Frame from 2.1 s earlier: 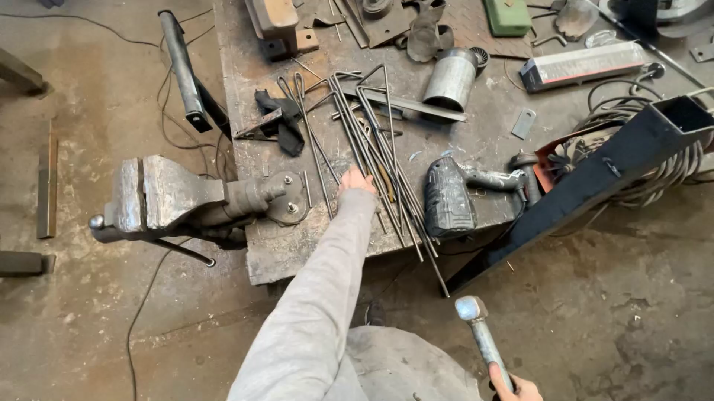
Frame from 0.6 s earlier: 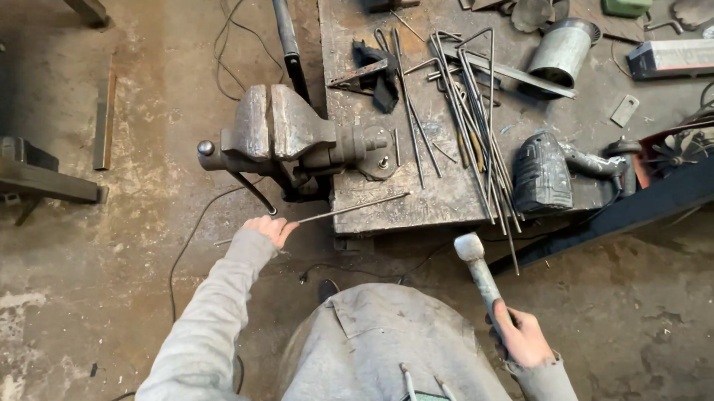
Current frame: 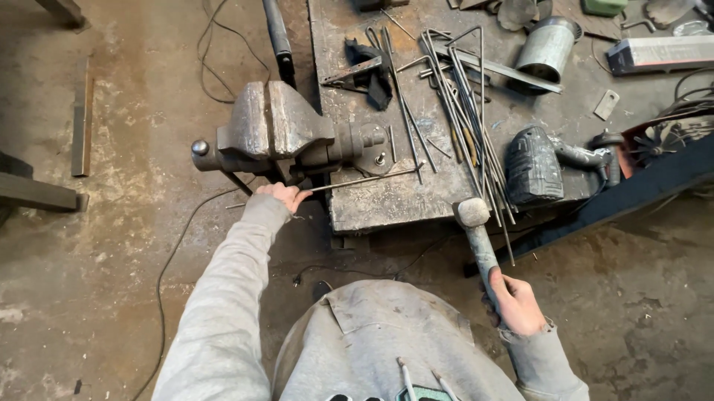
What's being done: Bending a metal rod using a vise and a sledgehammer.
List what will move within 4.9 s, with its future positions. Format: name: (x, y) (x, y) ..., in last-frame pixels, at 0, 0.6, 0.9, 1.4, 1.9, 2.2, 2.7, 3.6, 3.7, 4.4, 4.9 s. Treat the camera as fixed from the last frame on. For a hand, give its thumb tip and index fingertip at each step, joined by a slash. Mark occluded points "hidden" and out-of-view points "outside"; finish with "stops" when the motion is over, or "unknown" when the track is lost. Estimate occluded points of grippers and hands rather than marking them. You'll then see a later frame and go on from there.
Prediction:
sledgehammer with grey handle: (482, 247) (573, 188) (555, 177) (437, 226) (493, 207) (496, 217) (501, 235) (484, 186) (447, 182) (471, 152) (413, 183)
thin metal rod with bent end: (335, 186) (327, 186) (327, 190) (331, 191) (335, 193) (336, 187) (325, 191) (324, 194) (320, 190) stops
left hand: (309, 194)/(294, 198) (301, 195)/(286, 199) (298, 198)/(283, 201) (298, 200)/(283, 200) (323, 194)/(311, 190) (319, 195)/(317, 187) (317, 201)/(312, 195) (318, 197)/(303, 200) stops
right hand: (494, 271)/(485, 292) (595, 212)/(537, 231) (584, 198)/(522, 227) (450, 233)/(447, 267) (507, 226)/(491, 245) (504, 241)/(491, 254) (512, 254)/(497, 255) (486, 190)/(471, 211) (465, 190)/(461, 213) (481, 170)/(479, 192) (423, 194)/(430, 202)

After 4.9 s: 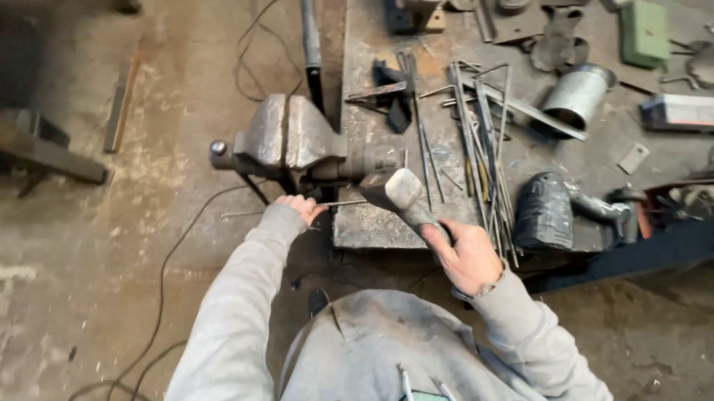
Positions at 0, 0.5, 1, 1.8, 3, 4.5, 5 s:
sledgehammer with grey handle: (419, 218) (447, 210) (452, 212) (472, 203) (462, 202) (489, 227) (471, 223)
left hand: (322, 215)/(308, 214) (318, 217)/(315, 211) (321, 216)/(305, 215) (320, 215)/(303, 213) (320, 215)/(300, 210) (329, 213)/(320, 203) (330, 214)/(319, 213)
right hand: (427, 232)/(434, 240) (452, 220)/(458, 245) (453, 226)/(451, 241) (475, 222)/(475, 236) (458, 219)/(461, 238) (503, 238)/(477, 254) (473, 235)/(468, 261)

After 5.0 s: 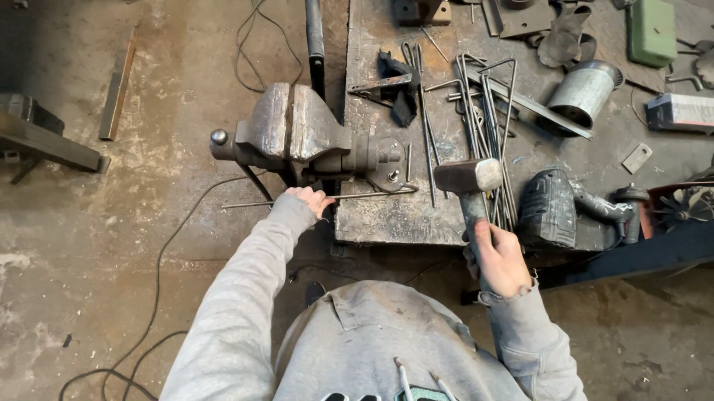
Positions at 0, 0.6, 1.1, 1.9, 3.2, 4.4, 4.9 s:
sledgehammer with grey handle: (474, 209) (443, 217) (462, 205) (465, 204) (454, 263) hidden hidden
thin metal rod with bent end: (332, 197) (330, 199) (330, 198) (330, 196) (334, 199) (300, 213) (300, 213)
left hand: (330, 203)/(319, 202) (328, 203)/(315, 200) (333, 198)/(314, 199) (334, 201)/(313, 200) (334, 203)/(316, 189) (265, 297)/(249, 293) (284, 256)/(278, 247)
right hand: (476, 222)/(471, 248) (449, 226)/(449, 248) (465, 213)/(461, 227) (468, 217)/(463, 243) (443, 278)/(451, 285) unknown

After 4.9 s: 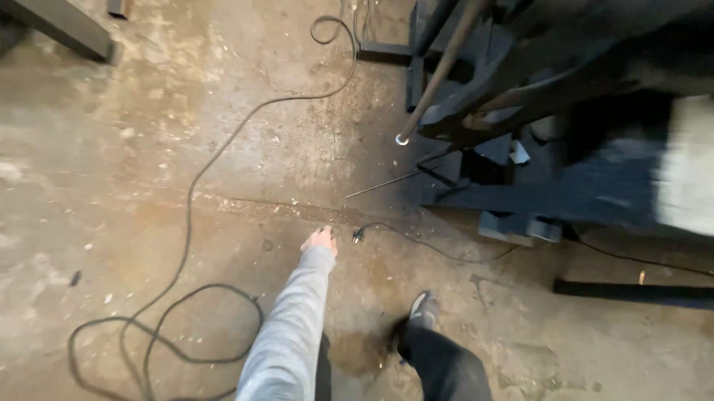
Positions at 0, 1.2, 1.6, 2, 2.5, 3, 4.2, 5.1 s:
sledgehammer with grey handle: hidden hidden hidden hidden (558, 321) (573, 267) (639, 201) (557, 215)
thin metal rod with bent end: (396, 180) (383, 232) (368, 223) (353, 213) (416, 176) (423, 174) (412, 178) (403, 181)
left hand: (334, 240)/(329, 231) (353, 247)/(346, 249) unknown

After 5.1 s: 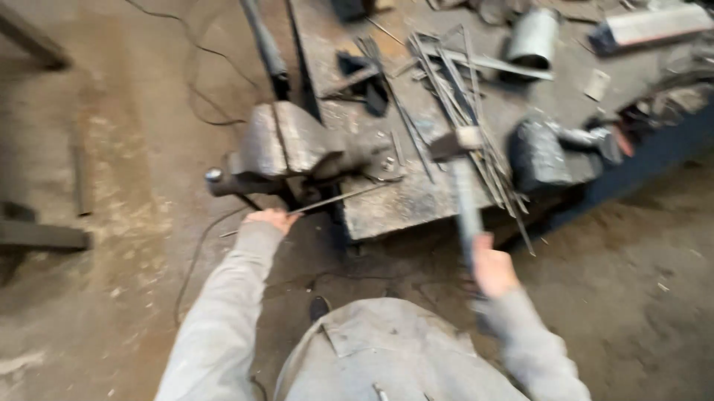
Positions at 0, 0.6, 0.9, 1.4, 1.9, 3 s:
sledgehammer with grey handle: (465, 192) (462, 193) (488, 209) (486, 185) (560, 160) (624, 137)
thin metal rod with bent end: (326, 202) (330, 194) (330, 195) (341, 190) stops
left hand: (301, 206)/(282, 208) (300, 205)/(283, 206) (304, 207)/(285, 209) (317, 202)/(298, 205) stops
right hand: (481, 227)/(468, 258) (465, 238)/(462, 261) (505, 252)/(493, 283) (483, 241)/(479, 243) (577, 244)/(535, 261) (597, 234)/(544, 231)

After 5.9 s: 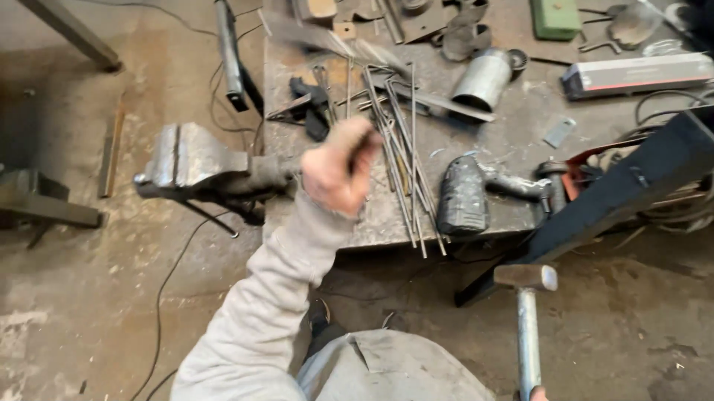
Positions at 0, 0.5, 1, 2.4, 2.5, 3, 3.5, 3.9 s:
sledgehammer with grey handle: hidden hidden (452, 344) (418, 232) (420, 219) (390, 217) (374, 240) (448, 185)
thin metal rod with bent end: (377, 95) (273, 227) (245, 269) (266, 230) stops
left hand: (372, 137)/(367, 122) (297, 231)/(289, 214) (248, 268)/(245, 263) (261, 231)/(254, 232) stops

